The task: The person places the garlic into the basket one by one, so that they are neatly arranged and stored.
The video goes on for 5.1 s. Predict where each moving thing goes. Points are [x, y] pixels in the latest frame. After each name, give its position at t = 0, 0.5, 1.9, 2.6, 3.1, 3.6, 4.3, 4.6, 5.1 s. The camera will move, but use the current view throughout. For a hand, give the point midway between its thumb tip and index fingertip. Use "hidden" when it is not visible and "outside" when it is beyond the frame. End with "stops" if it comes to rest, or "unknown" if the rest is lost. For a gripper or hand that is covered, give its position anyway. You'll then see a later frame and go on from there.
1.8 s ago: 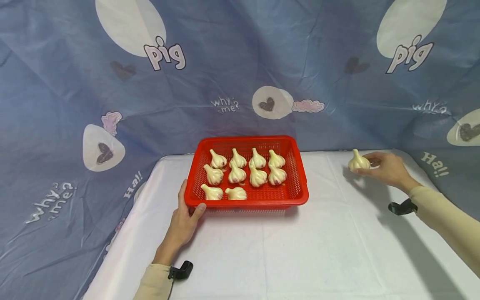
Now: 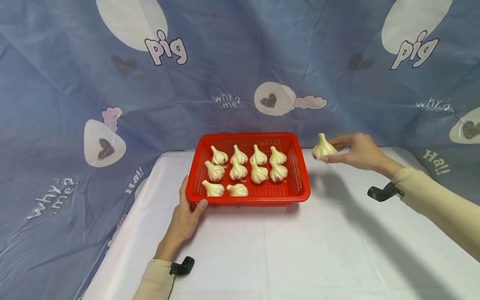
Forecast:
white garlic bulb: [323, 149] [314, 151] [272, 168] [262, 185] [262, 187] [262, 189] stops
right hand: [319, 153] [309, 155] [269, 170] [260, 187] [260, 188] stops

